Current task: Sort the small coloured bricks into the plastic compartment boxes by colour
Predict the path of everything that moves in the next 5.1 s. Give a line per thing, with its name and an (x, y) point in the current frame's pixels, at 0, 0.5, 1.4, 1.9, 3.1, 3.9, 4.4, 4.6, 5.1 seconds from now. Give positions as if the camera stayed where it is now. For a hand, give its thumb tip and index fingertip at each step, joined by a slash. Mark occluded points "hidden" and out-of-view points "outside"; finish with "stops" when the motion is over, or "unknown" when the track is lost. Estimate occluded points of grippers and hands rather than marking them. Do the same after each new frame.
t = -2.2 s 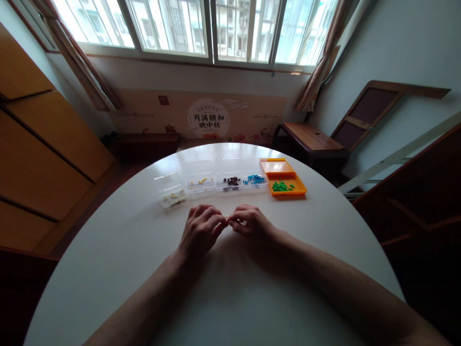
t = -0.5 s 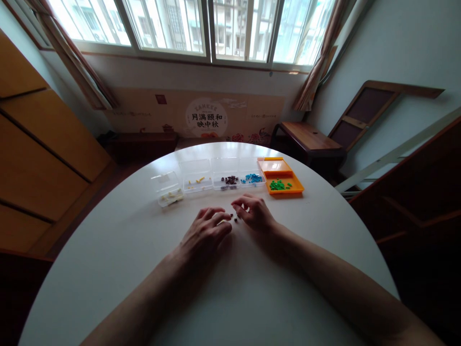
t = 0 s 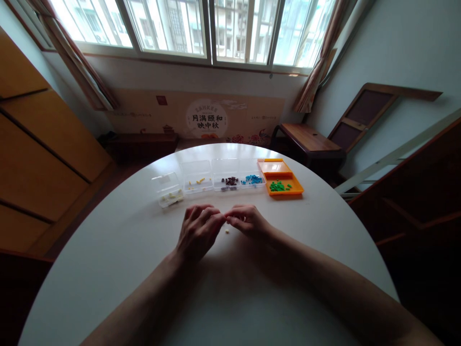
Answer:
small brown brick: (231, 216) (231, 216) (231, 216) hidden (226, 217) (224, 218) (229, 206) (234, 186) hidden
left hand: (221, 220)/(224, 220) (220, 217)/(218, 222) (226, 226)/(230, 214) (225, 228)/(229, 227) (222, 219)/(225, 217) (222, 219)/(220, 220) (222, 220)/(220, 222) (222, 222)/(220, 224) (223, 226)/(231, 220)
right hand: (227, 220)/(221, 222) (227, 214)/(225, 214) (242, 190)/(239, 188) (239, 204)/(235, 202) (229, 220)/(224, 221) (228, 220)/(223, 220) (231, 206)/(227, 207) (235, 188)/(231, 188) (235, 188)/(231, 187)

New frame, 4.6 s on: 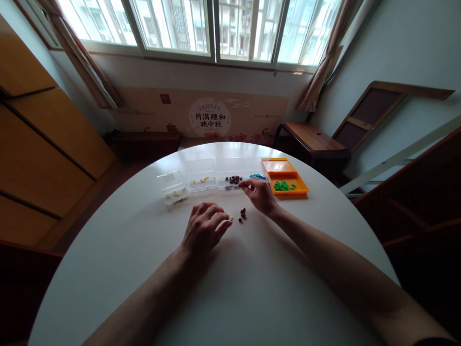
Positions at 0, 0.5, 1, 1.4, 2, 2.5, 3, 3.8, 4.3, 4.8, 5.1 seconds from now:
left hand: (230, 220)/(228, 222) (230, 224)/(238, 218) (233, 226)/(235, 227) (240, 234)/(244, 233) (232, 218)/(234, 219) (231, 218)/(230, 221) (234, 220)/(232, 224) (231, 222)/(228, 223) (233, 220)/(233, 220) (236, 224)/(244, 220) (236, 223)/(240, 222)
right hand: (243, 186)/(238, 186) (242, 186)/(238, 185) (247, 202)/(242, 202) (248, 205)/(243, 204) (238, 218)/(231, 219) (235, 220)/(231, 221) (235, 222)/(233, 224) (242, 175)/(239, 173) (248, 214)/(241, 215) stops

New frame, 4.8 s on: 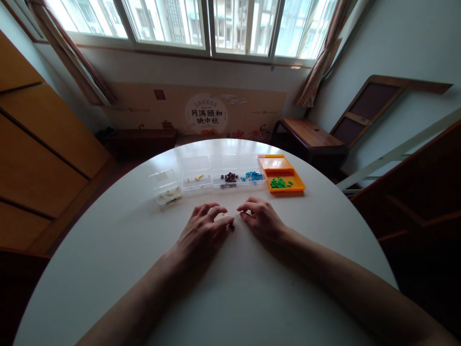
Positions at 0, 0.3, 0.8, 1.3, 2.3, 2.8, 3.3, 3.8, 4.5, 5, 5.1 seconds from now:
small brown brick: hidden hidden (228, 232) (228, 219) (227, 220) (233, 200) hidden hidden hidden hidden hidden
left hand: (227, 226)/(235, 221) (226, 225)/(231, 223) (225, 226)/(227, 227) (224, 220)/(226, 219) (226, 222)/(225, 223) (226, 222)/(222, 222) (221, 222)/(224, 222) (228, 231)/(233, 232) (223, 217)/(225, 216) (224, 218)/(219, 222) (225, 220)/(219, 222)
right hand: (242, 214)/(237, 213) (241, 215)/(236, 215) (241, 217)/(236, 216) (231, 225)/(225, 225) (229, 225)/(224, 224) (235, 203)/(232, 201) (239, 181)/(236, 178) (244, 198)/(240, 199) (228, 220)/(223, 219) stops

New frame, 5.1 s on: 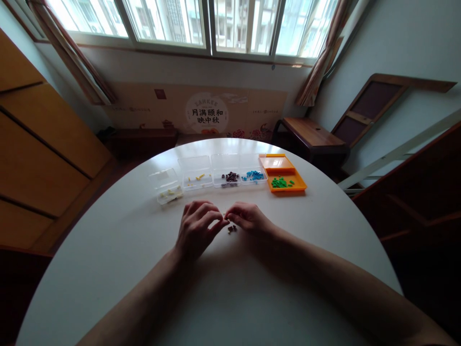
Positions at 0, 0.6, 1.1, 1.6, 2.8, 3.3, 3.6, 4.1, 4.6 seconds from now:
small brown brick: (225, 217) (226, 168) hidden hidden hidden hidden hidden hidden hidden
small brown brick: (230, 229) (230, 229) hidden hidden (225, 219) (226, 208) (228, 173) hidden hidden
left hand: (227, 220)/(220, 222) (219, 219)/(219, 221) (222, 231)/(231, 231) (226, 228)/(231, 231) (222, 219)/(222, 220) (217, 216)/(216, 218) (219, 220)/(216, 223) (222, 227)/(229, 224) (227, 226)/(229, 229)
right hand: (228, 217)/(225, 221) (228, 168)/(225, 170) (238, 199)/(235, 199) (238, 207)/(234, 207) (227, 221)/(224, 221) (230, 210)/(226, 209) (230, 173)/(228, 173) (237, 191)/(234, 190) (236, 200)/(232, 202)

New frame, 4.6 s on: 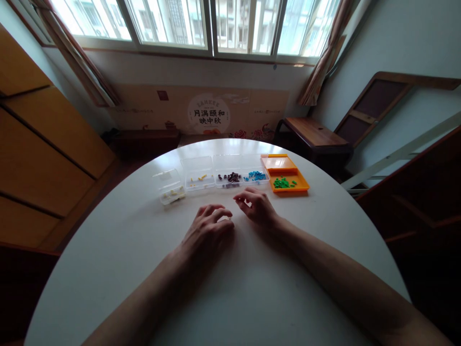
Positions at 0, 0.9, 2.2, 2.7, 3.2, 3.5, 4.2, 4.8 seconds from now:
small brown brick: (231, 222) (222, 210) (230, 193) hidden hidden hidden hidden hidden
small yellow brick: hidden hidden hidden hidden hidden hidden (227, 218) (202, 195)
left hand: (230, 226)/(232, 229) (221, 211)/(220, 210) (214, 210)/(213, 213) (201, 218)/(214, 214) (222, 223)/(224, 223) (223, 219)/(224, 222) (224, 218)/(218, 221) (220, 223)/(207, 234)
right hand: (239, 200)/(234, 202) (228, 215)/(220, 214) (232, 196)/(229, 196) (240, 183)/(236, 182) (242, 205)/(236, 204) (235, 213)/(230, 213) (229, 217)/(227, 219) (205, 196)/(202, 197)

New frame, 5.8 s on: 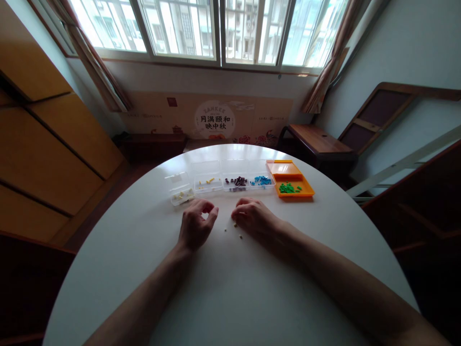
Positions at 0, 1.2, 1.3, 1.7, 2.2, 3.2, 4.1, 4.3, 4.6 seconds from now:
small white brick: (217, 209) (194, 192) (184, 192) hidden hidden hidden hidden hidden hidden
left hand: (215, 208)/(213, 214) (194, 193)/(192, 192) (184, 192)/(181, 190) (183, 190)/(182, 189) (224, 211)/(226, 211) (230, 219)/(236, 217) (185, 192)/(184, 188) (195, 194)/(194, 192) (222, 210)/(223, 207)
right hand: (238, 216)/(233, 220) (241, 211)/(237, 210) (243, 211)/(238, 211) (246, 218)/(239, 217) (241, 218)/(239, 221) (236, 216)/(234, 219) (245, 225)/(239, 225) (244, 225)/(239, 225) (241, 221)/(239, 222)

